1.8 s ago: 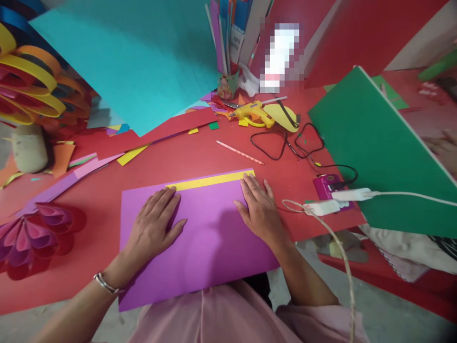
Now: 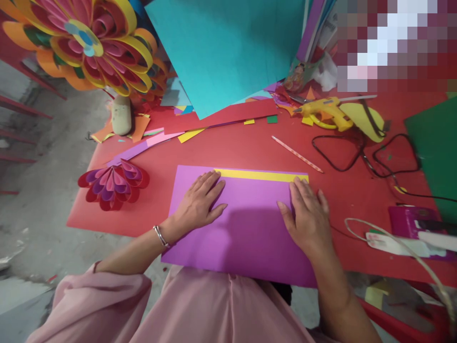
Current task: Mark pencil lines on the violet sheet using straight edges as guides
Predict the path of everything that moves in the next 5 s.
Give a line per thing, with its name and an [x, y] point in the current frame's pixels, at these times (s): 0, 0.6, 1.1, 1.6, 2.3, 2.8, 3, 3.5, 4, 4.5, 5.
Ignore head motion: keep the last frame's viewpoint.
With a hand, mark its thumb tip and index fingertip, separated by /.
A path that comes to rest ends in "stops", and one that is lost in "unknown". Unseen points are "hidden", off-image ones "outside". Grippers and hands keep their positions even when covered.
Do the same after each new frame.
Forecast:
left hand: [226, 204]/[227, 183] [225, 203]/[230, 182] [225, 203]/[230, 181] [225, 203]/[230, 182] [225, 203]/[231, 182] [225, 203]/[229, 182] [225, 203]/[230, 181] [224, 203]/[227, 186] [225, 191]/[223, 182] [225, 191]/[217, 186] [222, 184]/[218, 184]
right hand: [281, 203]/[291, 180] [282, 204]/[292, 180] [282, 203]/[292, 180] [283, 204]/[292, 181] [282, 203]/[292, 180] [282, 203]/[292, 180] [282, 204]/[292, 181] [283, 202]/[286, 181] [282, 186]/[288, 177] [286, 192]/[286, 181] [293, 199]/[293, 181]

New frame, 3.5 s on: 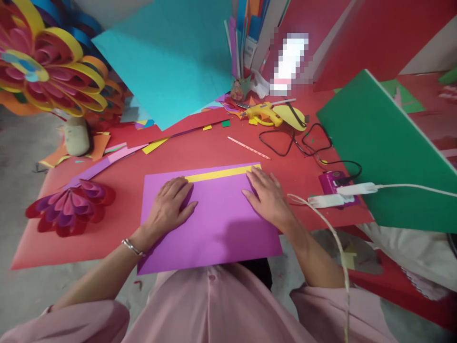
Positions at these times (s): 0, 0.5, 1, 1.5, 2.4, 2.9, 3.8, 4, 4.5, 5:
yellow paper strip: [221, 173] [218, 177] [219, 178] [217, 171] [206, 180] [206, 204] [223, 187] [221, 188] [211, 175] [205, 153]
left hand: [194, 202]/[194, 186] [193, 191]/[190, 183] [193, 191]/[185, 188] [188, 185]/[186, 187] [182, 195]/[182, 188] [187, 212]/[189, 209] [200, 233]/[204, 217] stops
right hand: [244, 190]/[244, 172] [242, 177]/[245, 169] [244, 180]/[243, 172] [250, 185]/[247, 171] [230, 194]/[227, 178] [233, 196]/[222, 188] [241, 193]/[234, 184] [237, 192]/[230, 184] [228, 179]/[223, 173] [208, 172]/[203, 156]

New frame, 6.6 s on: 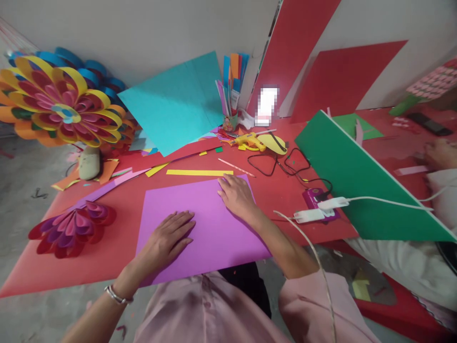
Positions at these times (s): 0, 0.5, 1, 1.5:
left hand: [189, 238]/[196, 222] [184, 236]/[191, 221] [179, 227]/[184, 211] [185, 245]/[189, 218]
right hand: [220, 191]/[219, 179] [218, 199]/[218, 186] [215, 206]/[214, 190] [213, 205]/[211, 190]

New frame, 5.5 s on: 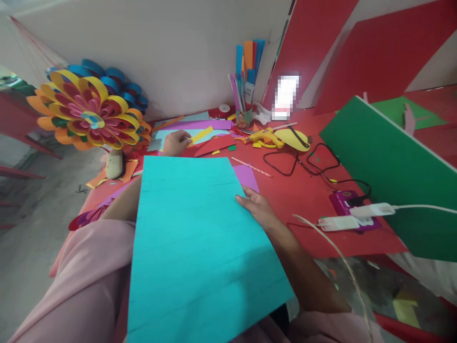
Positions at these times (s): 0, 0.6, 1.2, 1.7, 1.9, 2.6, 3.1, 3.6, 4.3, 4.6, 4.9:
yellow paper strip: [193, 139] [185, 146] stops
turquoise sheet: [200, 238] [212, 219] [207, 212] stops
pink pencil: [252, 167] [252, 167] [252, 166] [253, 209] [249, 235] [248, 221] [246, 229] [251, 227] stops
violet sheet: [246, 178] [246, 178] [246, 178] [246, 178] [246, 178] [154, 213] [158, 206] stops
left hand: [192, 138]/[188, 133] [215, 211]/[218, 194] [226, 242]/[234, 215] [222, 241]/[231, 215] [219, 238]/[229, 213] [230, 231]/[234, 207] [235, 221]/[238, 196] unknown
right hand: [235, 197]/[229, 187] [239, 195]/[241, 189] [261, 170]/[257, 166] [257, 212]/[253, 209] [257, 228]/[249, 217] [254, 219]/[243, 207] [259, 219]/[250, 206] [257, 213]/[252, 206] stops

